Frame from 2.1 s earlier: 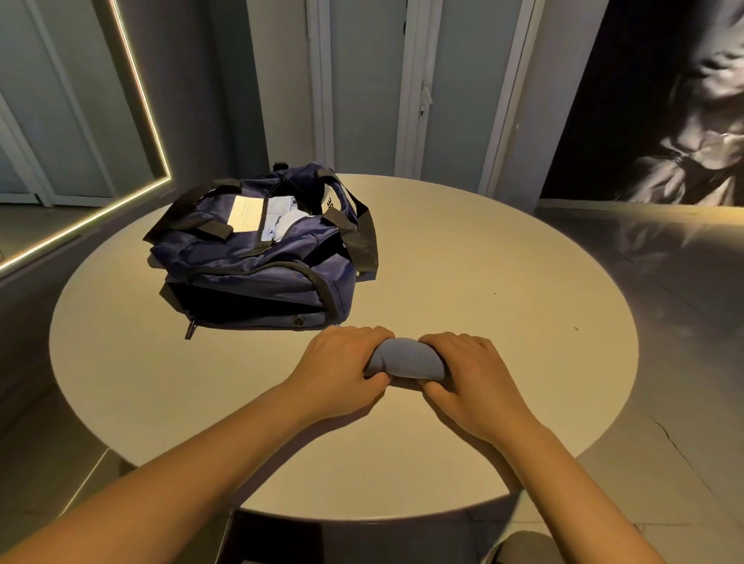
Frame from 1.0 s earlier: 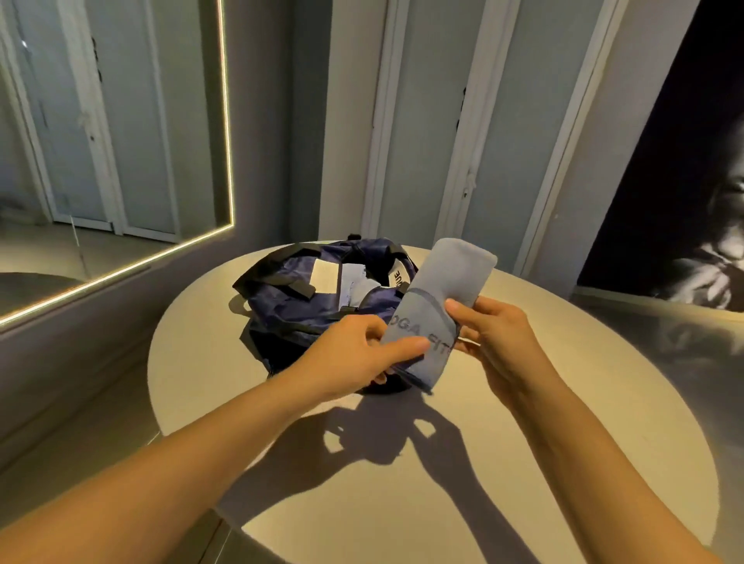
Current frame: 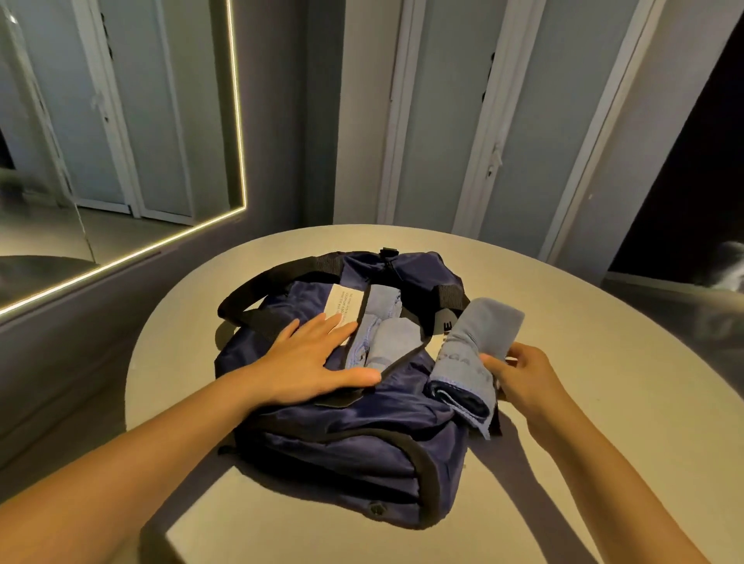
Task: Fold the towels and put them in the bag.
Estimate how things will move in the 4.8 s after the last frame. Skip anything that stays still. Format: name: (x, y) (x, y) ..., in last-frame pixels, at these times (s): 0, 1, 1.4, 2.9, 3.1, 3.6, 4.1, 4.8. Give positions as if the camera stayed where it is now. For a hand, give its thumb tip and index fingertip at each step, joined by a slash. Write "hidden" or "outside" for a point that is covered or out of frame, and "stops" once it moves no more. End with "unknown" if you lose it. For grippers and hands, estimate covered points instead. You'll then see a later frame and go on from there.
rolled blue-gray towel: (474, 358) (458, 345) (452, 357) (451, 358) (447, 363) (414, 364) (402, 369) hidden
navy duffel bag: (355, 390) (378, 482) (380, 475) (392, 448) (392, 447) (377, 448) (369, 461) (442, 408)
left hand: (373, 371)/(358, 318) (420, 535)/(436, 425) (431, 375)/(441, 352) (449, 381)/(451, 351) (447, 372)/(453, 340) (399, 400)/(408, 377) (371, 398)/(326, 388) (406, 309)/(395, 324)
right hand: (474, 358)/(485, 368) (465, 330)/(482, 347) (454, 352)/(487, 363) (531, 304)/(519, 311) (520, 301)/(504, 307) (489, 310)/(481, 325) (468, 366)/(503, 392) (484, 305)/(484, 324)

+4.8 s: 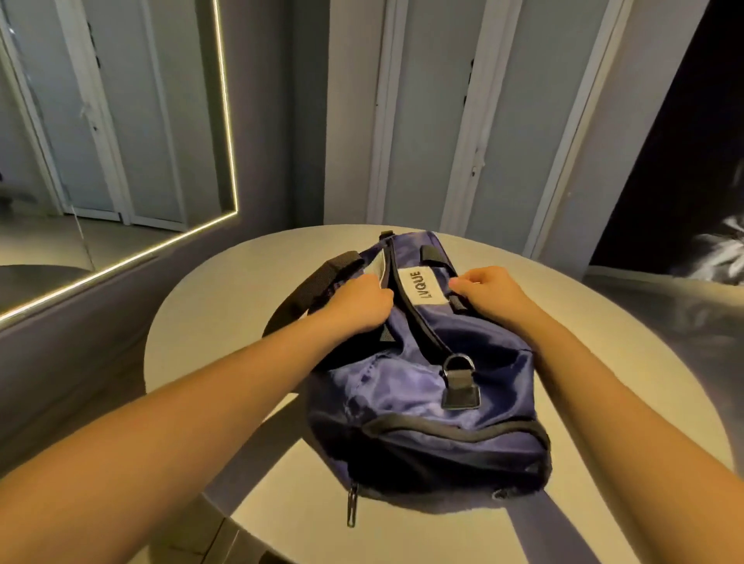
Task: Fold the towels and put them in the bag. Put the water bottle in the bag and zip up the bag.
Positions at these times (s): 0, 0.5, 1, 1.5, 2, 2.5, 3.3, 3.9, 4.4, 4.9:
navy duffel bag: (416, 366) (403, 359) (398, 320) (368, 295) stops
left hand: (386, 289)/(378, 304) (385, 335)/(384, 315) (386, 313)/(379, 294) (678, 393)/(657, 362) unknown
right hand: (452, 284)/(453, 300) (447, 353)/(452, 326) (432, 320)/(438, 303) (736, 425)/(731, 395) unknown

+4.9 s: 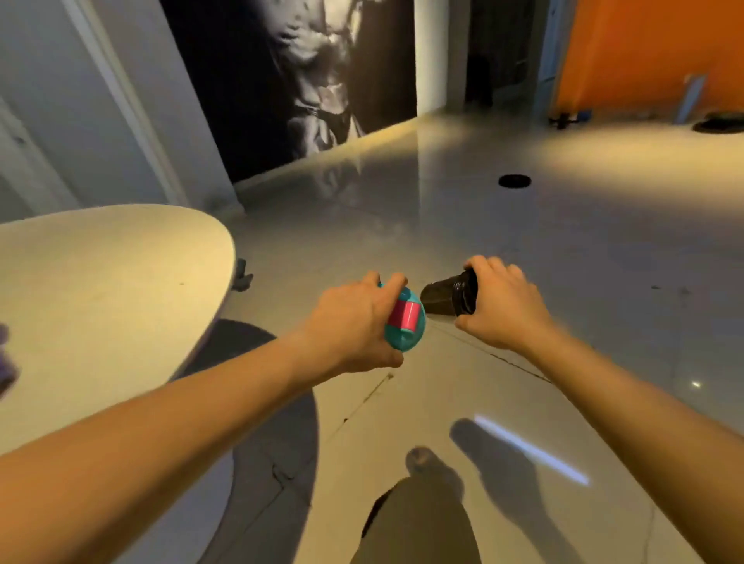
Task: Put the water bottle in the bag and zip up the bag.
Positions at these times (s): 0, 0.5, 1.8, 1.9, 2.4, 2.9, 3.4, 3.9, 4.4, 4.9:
navy duffel bag: (5, 363) (5, 363) (5, 363) (5, 363) (5, 363) outside outside outside outside outside
clear shaker bottle with teal lid: (399, 320) outside outside outside outside stops
smoky dark shaker bottle: (449, 295) (62, 249) (57, 299) (63, 297) (71, 293) stops
black shaker lid: (468, 291) (56, 217) (20, 258) (24, 256) (34, 246) stops
left hand: (407, 357)/(407, 284) outside outside outside outside outside outside outside outside outside
right hand: (453, 319)/(464, 271) (106, 262)/(78, 194) (5, 273)/(19, 243) (6, 268)/(19, 237) outside outside outside outside outside outside

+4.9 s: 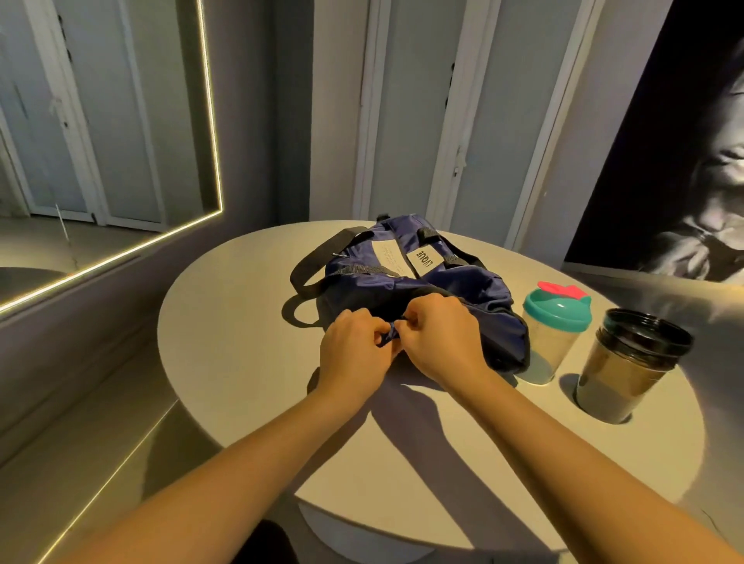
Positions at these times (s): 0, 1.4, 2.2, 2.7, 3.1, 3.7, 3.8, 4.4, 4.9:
navy duffel bag: (413, 291) (427, 319) (447, 342) (460, 330) (441, 322) (427, 323) (424, 319) (399, 314) (434, 312)
clear shaker bottle with teal lid: (550, 334) (550, 334) (550, 334) (545, 337) (536, 335) (531, 301) (528, 295) (439, 314) (436, 331)
left hand: (396, 326)/(389, 329) (431, 416)/(433, 413) (471, 324)/(462, 324) (467, 295)/(462, 292) (426, 299)/(422, 294) (444, 266)/(427, 271) (442, 264)/(423, 269) (437, 261)/(430, 271) (467, 261)/(452, 267)
right hand: (398, 312)/(403, 323) (517, 392)/(528, 419) (512, 401)/(535, 405) (537, 311)/(557, 267) (527, 328)/(538, 285) (530, 335)/(544, 261) (526, 331)/(535, 254) (439, 347)/(437, 270) (448, 348)/(455, 295)

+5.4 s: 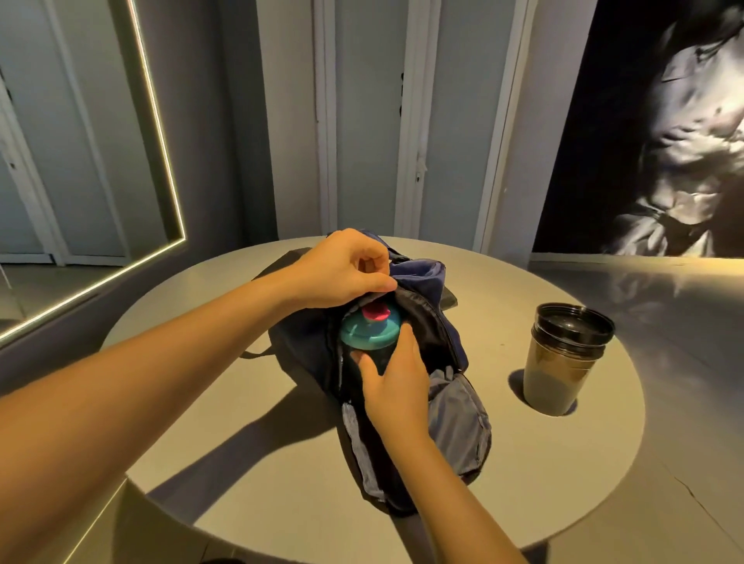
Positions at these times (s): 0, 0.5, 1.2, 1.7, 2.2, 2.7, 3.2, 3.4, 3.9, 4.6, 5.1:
navy duffel bag: (372, 331) (380, 331) (379, 326) (374, 326) (364, 316) stops
clear shaker bottle with teal lid: (370, 343) (367, 339) (361, 347) (363, 348) (357, 330) stops
smoky dark shaker bottle: (560, 366) (560, 366) (560, 366) (560, 366) (560, 366) (560, 366) (564, 368) (563, 368) (546, 384) (483, 397) (459, 392)
black shaker lid: (574, 323) (574, 323) (574, 323) (574, 323) (574, 323) (574, 323) (572, 316) (551, 298) (497, 368) (423, 390) (403, 396)
left hand: (395, 282)/(384, 285) (389, 299)/(377, 295) (371, 347)/(388, 295) (364, 335)/(371, 299) (367, 360)/(374, 294) (551, 338)/(528, 284) (598, 337)/(550, 295) (575, 324)/(527, 276) (531, 407)/(477, 324) (451, 402)/(437, 352) (421, 355)/(423, 378)
right hand: (358, 351)/(398, 315) (355, 353)/(378, 353) (351, 386)/(370, 380) (370, 409)/(367, 388) (396, 396)/(391, 372) (581, 373)/(636, 352) (527, 375)/(563, 351) (531, 377)/(564, 350) (518, 398)/(549, 365) (474, 437)/(477, 347) (469, 440)/(457, 345)

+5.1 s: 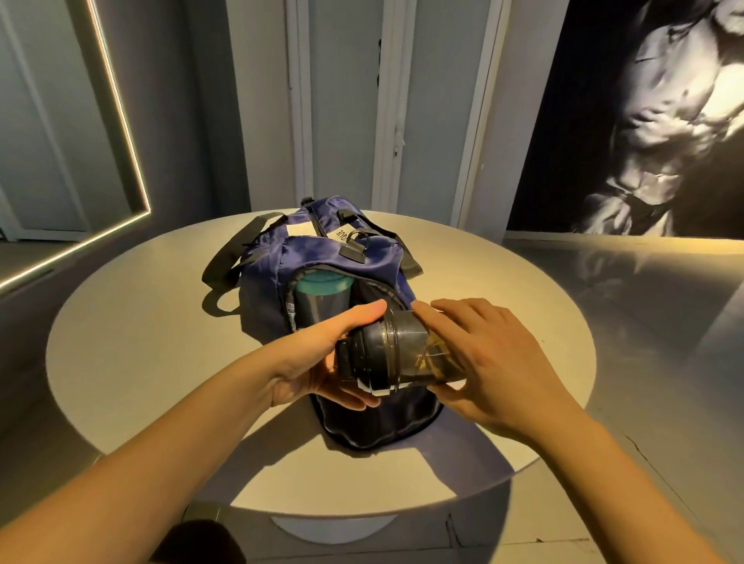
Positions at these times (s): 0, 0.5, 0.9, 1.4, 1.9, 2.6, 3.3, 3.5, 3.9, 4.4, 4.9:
navy duffel bag: (331, 285) (331, 285) (331, 285) (331, 285) (331, 285) (331, 285) (331, 285) (331, 285) (331, 285) (349, 290) (332, 288)
smoky dark shaker bottle: (421, 349) (416, 352) (426, 348) (435, 344) (439, 343) (438, 352) (418, 384) (410, 370) (401, 372) (347, 313) (367, 320)
black shaker lid: (367, 354) (364, 351) (384, 325) (396, 319) (395, 320) (392, 324) (373, 347) (368, 331) (355, 328) (315, 280) (365, 296)
left hand: (384, 314)/(388, 339) (401, 319)/(388, 331) (407, 353)/(402, 278) (411, 329)/(405, 273) (418, 306)/(408, 284) (402, 354)/(414, 296) (383, 380)/(397, 312) (378, 361)/(392, 293) (364, 378)/(381, 286) (350, 314)/(307, 244) (394, 310)/(341, 262)
right hand: (431, 394)/(421, 305) (420, 396)/(421, 309) (417, 389)/(428, 311) (424, 385)/(438, 309) (424, 382)/(437, 306) (420, 397)/(427, 319) (398, 414)/(392, 348) (395, 401)/(395, 335) (390, 395)/(380, 336) (397, 306)/(404, 308) (388, 298)/(400, 313)

